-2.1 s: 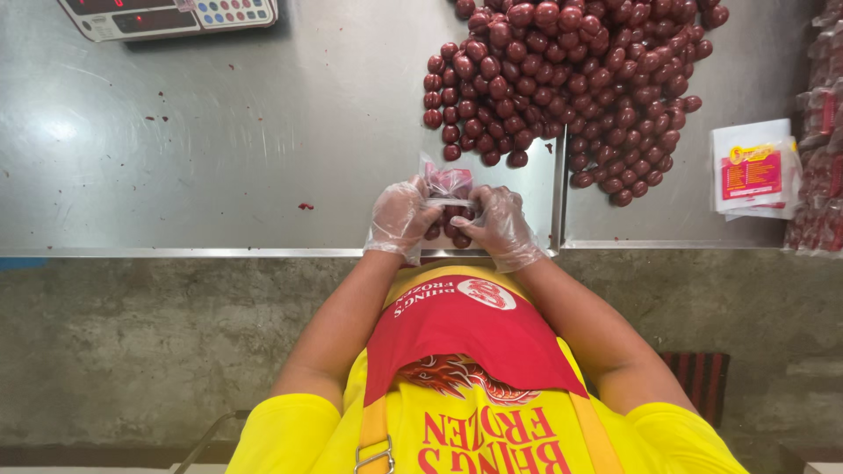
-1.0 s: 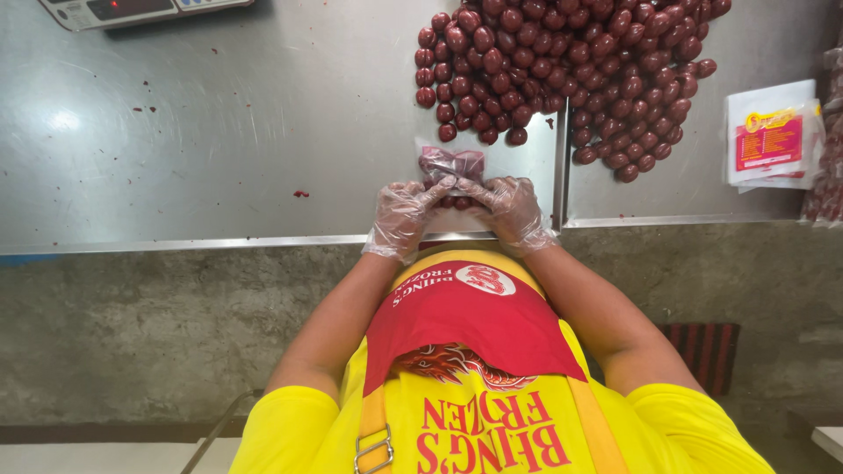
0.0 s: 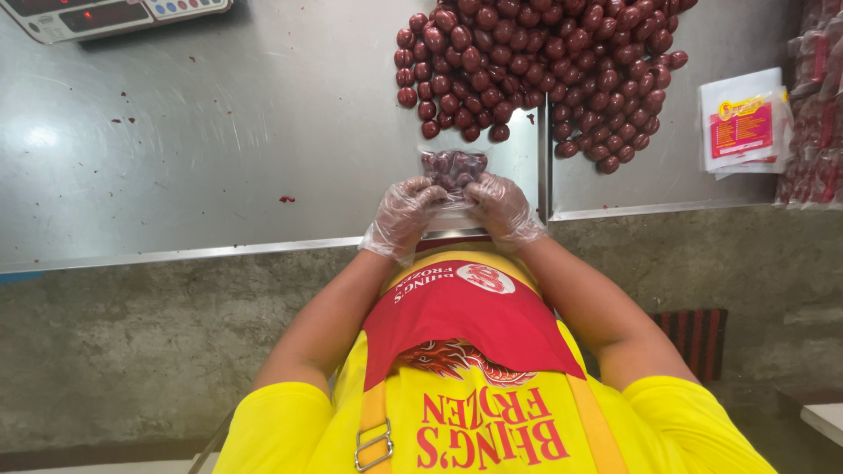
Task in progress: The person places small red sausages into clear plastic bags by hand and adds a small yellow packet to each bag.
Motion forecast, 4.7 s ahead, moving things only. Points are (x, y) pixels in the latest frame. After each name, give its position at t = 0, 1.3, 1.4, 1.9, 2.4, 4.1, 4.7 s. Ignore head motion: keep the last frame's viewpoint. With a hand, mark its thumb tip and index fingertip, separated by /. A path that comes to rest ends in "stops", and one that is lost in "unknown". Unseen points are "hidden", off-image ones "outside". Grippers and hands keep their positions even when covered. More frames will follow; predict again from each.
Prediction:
clear plastic bag with pink and yellow label: (453, 178) (467, 182) (467, 187) (450, 193) (450, 179) outside hidden
string of small red sausages: (453, 170) (467, 182) (464, 183) (450, 190) hidden hidden hidden
left hand: (440, 211)/(445, 201) (461, 194)/(466, 168) (463, 193)/(467, 177) (435, 172)/(412, 179) (458, 179)/(436, 162) (556, 173)/(546, 169) (548, 60)/(535, 40)
right hand: (469, 202)/(471, 199) (480, 210)/(480, 169) (467, 195)/(474, 173) (466, 197)/(463, 168) (496, 174)/(499, 157) outside (711, 118)/(710, 110)

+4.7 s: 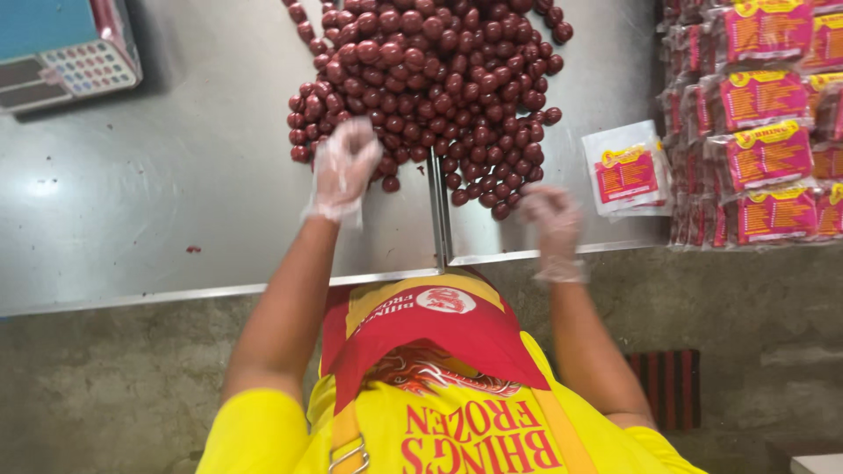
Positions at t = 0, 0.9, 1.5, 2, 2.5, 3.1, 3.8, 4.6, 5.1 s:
string of small red sausages: hidden (333, 219) (268, 240) (285, 238) (297, 254) (319, 243) stops
clear plastic bag with pink and yellow label: hidden hidden hidden hidden hidden (531, 219) (618, 179) (648, 175) (663, 164)
left hand: (376, 146)/(368, 128) (292, 218)/(298, 210) (227, 256)/(254, 233) (246, 269)/(237, 241) (263, 270)/(242, 232) (278, 266)/(259, 235) (377, 201)/(372, 188) (613, 206)/(632, 200) (616, 189)/(635, 162)
right hand: (529, 197)/(529, 189) (357, 200)/(371, 186) (266, 234)/(263, 198) (292, 238)/(275, 214) (303, 289)/(291, 255) (335, 278)/(344, 244) (607, 196)/(616, 203) (648, 164)/(654, 165) (632, 197)/(644, 183)

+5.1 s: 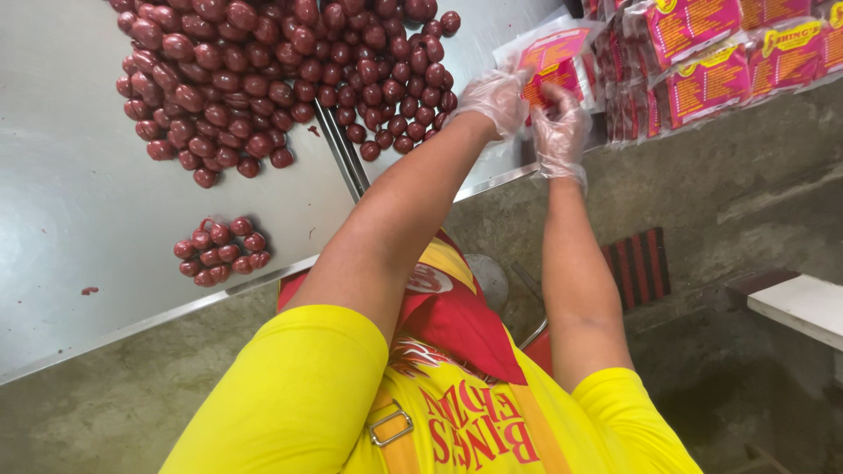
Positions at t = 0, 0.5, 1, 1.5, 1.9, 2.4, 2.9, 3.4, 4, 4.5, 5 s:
clear plastic bag with pink and yellow label: (553, 66) (457, 89) (105, 245) outside outside outside outside outside (7, 266) (141, 344) (27, 310)
left hand: (516, 104)/(531, 64) (416, 138)/(438, 109) (152, 207)/(160, 183) (86, 252)/(45, 223) (93, 249)/(63, 229) (111, 249)/(89, 225) (95, 269)/(62, 254) (15, 237)/outside (93, 234)/(71, 228) (196, 302)/(206, 298) (170, 296)/(140, 265)
right hand: (539, 106)/(548, 86) (534, 97)/(523, 75) (236, 218)/(241, 218) (109, 243)/(113, 240) (118, 255)/(124, 247) (122, 221)/(94, 185) (80, 248)/(48, 211) (126, 188)/(116, 189) (184, 195)/(196, 197) (243, 285)/(238, 283) (146, 267)/(170, 242)

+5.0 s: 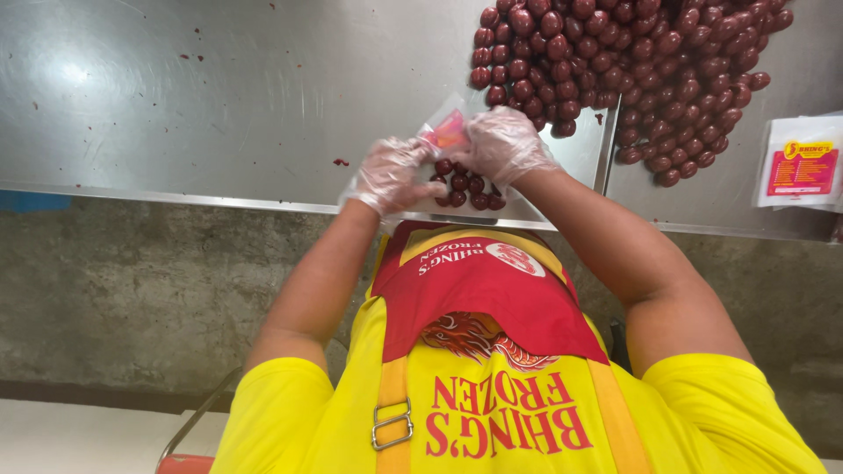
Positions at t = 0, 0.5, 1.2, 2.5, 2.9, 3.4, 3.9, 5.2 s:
string of small red sausages: (468, 187) (474, 188) (474, 193) (467, 181) (464, 178) (453, 145) (462, 133) (457, 137)
clear plastic bag with pink and yellow label: (449, 130) (463, 138) (466, 150) (460, 145) (459, 146) (454, 137) (462, 138) (457, 143)
left hand: (443, 191)/(432, 154) (462, 152)/(439, 127) (461, 197)/(450, 153) (455, 195)/(456, 149) (452, 196)/(460, 154) (441, 183)/(453, 149) (440, 160)/(449, 143) (452, 172)/(456, 161)
right hand: (454, 156)/(480, 146) (485, 191)/(486, 174) (485, 151)/(497, 158) (483, 183)/(483, 134) (472, 197)/(464, 159) (471, 174)/(462, 146) (469, 167)/(470, 143) (467, 173)/(482, 166)

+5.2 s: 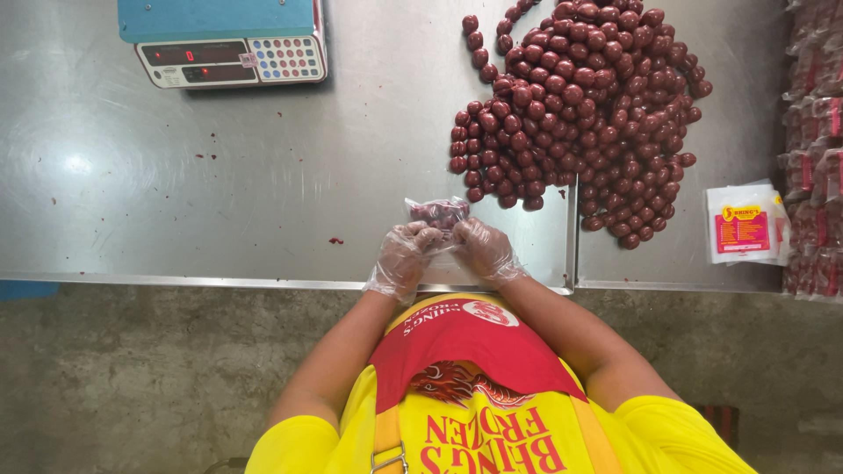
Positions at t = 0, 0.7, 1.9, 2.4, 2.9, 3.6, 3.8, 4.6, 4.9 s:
string of small red sausages: (439, 216) (470, 240) hidden hidden hidden hidden hidden hidden hidden
clear plastic bag with pink and yellow label: (439, 221) (471, 237) (472, 246) (460, 266) (454, 243) (750, 302) outside hidden hidden
left hand: (435, 246)/(439, 237) (445, 228)/(456, 223) (466, 252)/(477, 239) (445, 254)/(426, 254) (449, 253)/(445, 237) (666, 302)/(671, 258) (641, 291)/(640, 281) (565, 244)/(563, 218) (522, 130)/(526, 111)
right hand: (449, 246)/(462, 240) (488, 240)/(486, 232) (471, 257)/(477, 236) (475, 269)/(469, 251) (507, 245)/(503, 242) (787, 298)/(767, 285) outside outside (762, 254)/(758, 260)

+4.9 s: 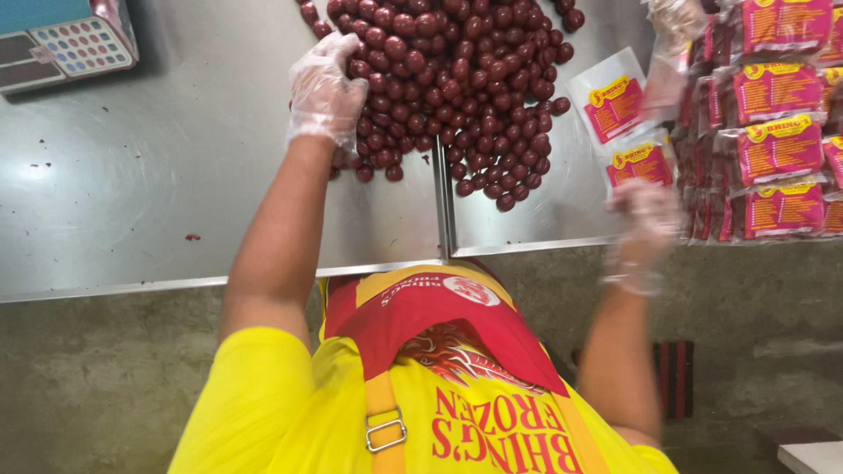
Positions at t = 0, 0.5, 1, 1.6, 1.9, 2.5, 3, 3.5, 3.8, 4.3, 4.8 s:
string of small red sausages: hidden (320, 118) (281, 239) (274, 259) (280, 258) (273, 232) (289, 239) (263, 237) stops
clear plastic bag with pink and yellow label: hidden (590, 205) (590, 205) (590, 205) (590, 205) (590, 205) (590, 205) (590, 205) (611, 196) (633, 204) (619, 254)
left hand: (360, 78)/(360, 55) (330, 149)/(317, 126) (257, 230)/(259, 235) (248, 254)/(262, 228) (274, 297)/(278, 250) (266, 223)/(238, 196) (294, 264)/(265, 220) (248, 218)/(226, 184) (306, 223)/(291, 189) (399, 243)/(399, 212) (605, 266)/(629, 217)
right hand: (637, 193)/(632, 200) (399, 227)/(399, 212) (344, 192)/(344, 199) (320, 239)/(319, 220) (312, 239)/(302, 220) (329, 256)/(315, 220) (316, 269)/(319, 255) (527, 232)/(548, 224) (593, 225)/(614, 220) (625, 225)/(627, 229) (624, 246)/(641, 248)

